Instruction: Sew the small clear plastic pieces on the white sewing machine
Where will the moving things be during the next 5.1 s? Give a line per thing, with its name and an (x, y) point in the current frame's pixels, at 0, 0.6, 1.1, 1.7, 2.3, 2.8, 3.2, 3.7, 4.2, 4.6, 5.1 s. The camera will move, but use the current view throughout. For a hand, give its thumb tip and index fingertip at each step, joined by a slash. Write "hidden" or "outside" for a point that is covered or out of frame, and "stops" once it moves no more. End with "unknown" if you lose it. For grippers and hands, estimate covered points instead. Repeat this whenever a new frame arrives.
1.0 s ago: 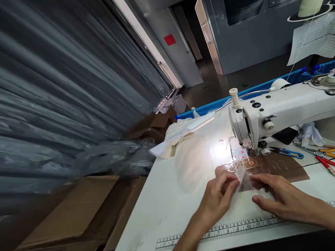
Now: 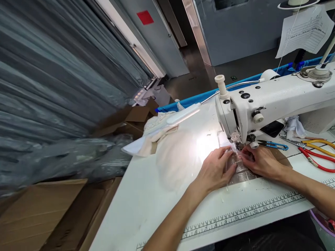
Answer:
sheer translucent piece: (230, 164) (231, 166) (235, 166) (235, 167) (235, 166) (234, 166) (235, 164) (230, 155) stops
left hand: (233, 162)/(234, 153) (234, 161)/(239, 160) (236, 162)/(237, 163) (238, 164)/(240, 164) (238, 164)/(240, 164) (234, 158)/(236, 155) (236, 161)/(237, 153) (234, 156)/(236, 148) (235, 156)/(236, 149) (235, 156)/(235, 148) (235, 166)/(237, 166)
right hand: (241, 157)/(243, 158) (243, 160)/(238, 160) (245, 157)/(237, 156) (246, 159)/(238, 155) (251, 163)/(240, 163) (250, 165)/(240, 164) (249, 165)/(240, 164) (247, 163)/(239, 161) (247, 161)/(238, 160) stops

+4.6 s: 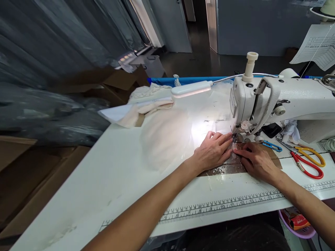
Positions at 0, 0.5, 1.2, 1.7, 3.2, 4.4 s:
sheer translucent piece: (227, 146) (226, 145) (226, 142) (225, 139) (221, 130) hidden
left hand: (232, 148)/(233, 141) (230, 158)/(232, 158) (229, 161)/(233, 160) (229, 158)/(231, 156) (232, 154)/(233, 140) (206, 126)/(212, 121)
right hand: (242, 155)/(232, 152) (243, 155)/(233, 151) (243, 156)/(233, 151) (242, 154)/(232, 148) (250, 141)/(246, 143) (248, 151)/(242, 147)

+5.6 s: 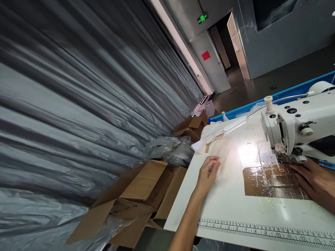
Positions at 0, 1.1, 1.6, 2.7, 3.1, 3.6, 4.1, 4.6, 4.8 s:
sheer translucent piece: (225, 164) (257, 184) (257, 184) (294, 218) (272, 177) (280, 180) (276, 179) (264, 170) (263, 170)
left hand: (219, 163)/(221, 168) (221, 142)/(217, 139) (233, 153)/(226, 145) (290, 185)/(276, 181) (250, 164)/(250, 155) (277, 174)/(277, 175) (275, 173)/(276, 175) (271, 151)/(268, 147) (268, 153)/(266, 152)
right hand: (297, 172)/(287, 169) (297, 173)/(287, 169) (297, 172)/(288, 170) (298, 198)/(274, 180) (303, 164)/(294, 154) (300, 166)/(290, 163) (281, 176)/(283, 183) (282, 169)/(279, 166) (281, 170)/(277, 169)

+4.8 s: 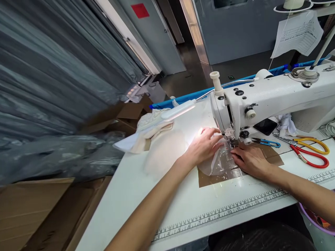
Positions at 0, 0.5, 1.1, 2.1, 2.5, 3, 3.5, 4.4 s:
sheer translucent piece: (218, 160) (225, 166) (226, 168) (226, 166) stops
left hand: (223, 142)/(221, 141) (231, 164)/(230, 164) (230, 165)/(231, 167) (229, 164)/(231, 165) (226, 163)/(229, 164) (226, 165)/(226, 169) (228, 164)/(230, 165) (227, 165)/(229, 166)
right hand: (234, 155)/(231, 155) (239, 153)/(230, 151) (243, 154)/(232, 152) (244, 166)/(231, 167) (238, 156)/(228, 152) (235, 158)/(228, 153) (241, 158)/(230, 154) (242, 165)/(230, 164)

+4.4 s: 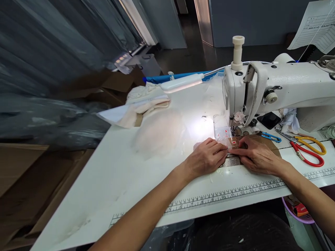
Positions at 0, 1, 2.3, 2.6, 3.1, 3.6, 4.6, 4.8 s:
sheer translucent piece: (224, 152) (223, 149) (226, 143) (226, 141) stops
left hand: (227, 153)/(228, 155) (223, 148)/(223, 143) (231, 144)/(226, 138) (229, 140)/(229, 134) (228, 141)/(232, 133) (229, 141)/(232, 134) (227, 154)/(230, 152) (227, 156)/(230, 152)
right hand: (241, 155)/(228, 153) (241, 156)/(228, 153) (241, 153)/(229, 149) (241, 149)/(229, 144) (241, 151)/(229, 146) (241, 150)/(229, 146) (241, 148)/(230, 145) (242, 148)/(231, 145)

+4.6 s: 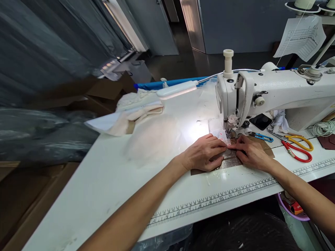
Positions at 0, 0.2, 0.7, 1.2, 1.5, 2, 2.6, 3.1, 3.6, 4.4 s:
sheer translucent piece: (220, 142) (220, 142) (219, 139) (217, 135) (217, 133) (214, 129) (212, 127) (212, 125) (210, 118) hidden
left hand: (223, 155)/(225, 154) (223, 157)/(226, 154) (223, 159)/(227, 154) (221, 156)/(226, 149) (223, 154)/(227, 145) (225, 152)/(225, 141) (226, 150)/(225, 137) (220, 138)/(219, 132) (213, 128)/(221, 125) (162, 145)/(160, 144)
right hand: (237, 150)/(226, 147) (237, 150)/(227, 147) (237, 151)/(226, 147) (236, 147)/(226, 142) (236, 148)/(226, 143) (236, 143)/(229, 141) (240, 138)/(240, 144) (240, 141)/(236, 143) (240, 146)/(233, 141) (240, 148)/(231, 144)

